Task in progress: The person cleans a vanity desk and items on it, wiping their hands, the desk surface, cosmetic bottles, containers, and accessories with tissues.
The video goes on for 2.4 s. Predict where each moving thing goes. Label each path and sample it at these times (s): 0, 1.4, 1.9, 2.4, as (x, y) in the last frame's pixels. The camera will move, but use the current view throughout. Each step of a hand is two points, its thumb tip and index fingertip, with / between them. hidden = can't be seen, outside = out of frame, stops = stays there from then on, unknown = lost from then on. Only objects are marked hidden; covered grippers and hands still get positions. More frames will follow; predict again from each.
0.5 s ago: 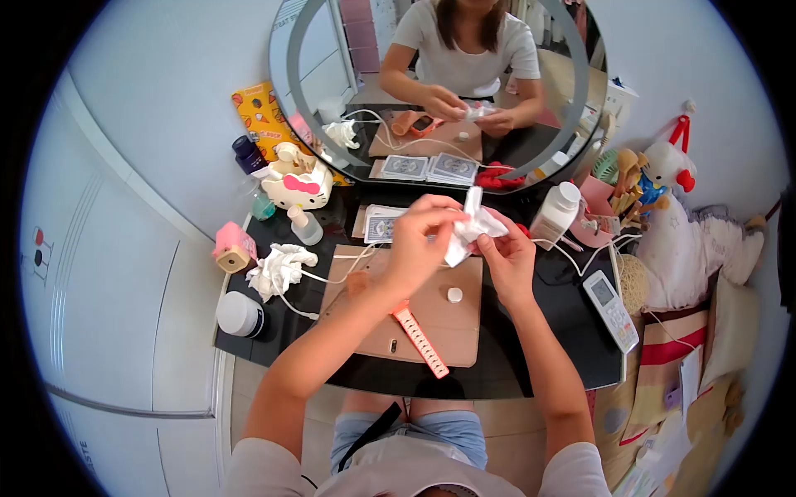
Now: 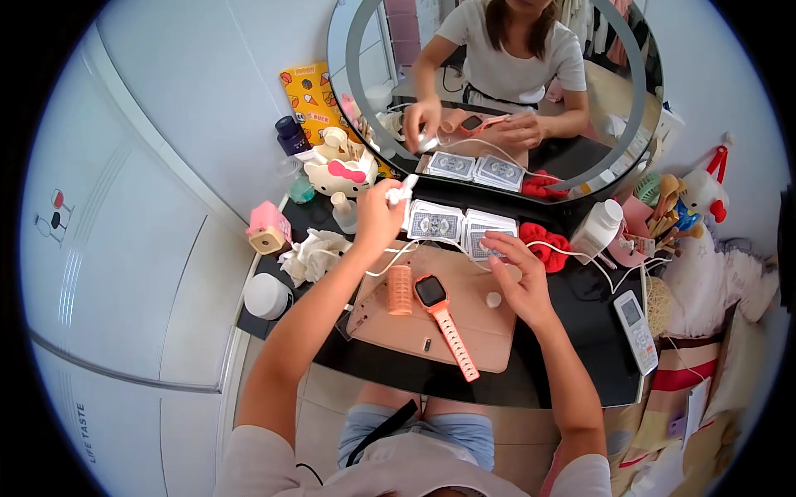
white tissue: (400, 191) (439, 189) (558, 204) (571, 199)
left hand: (404, 206)/(401, 193) (428, 194)/(433, 189) (547, 218)/(546, 215) (559, 209)/(566, 203)
right hand: (492, 263)/(485, 244) (520, 249)/(522, 234) (514, 263)/(521, 245) (516, 259)/(520, 246)

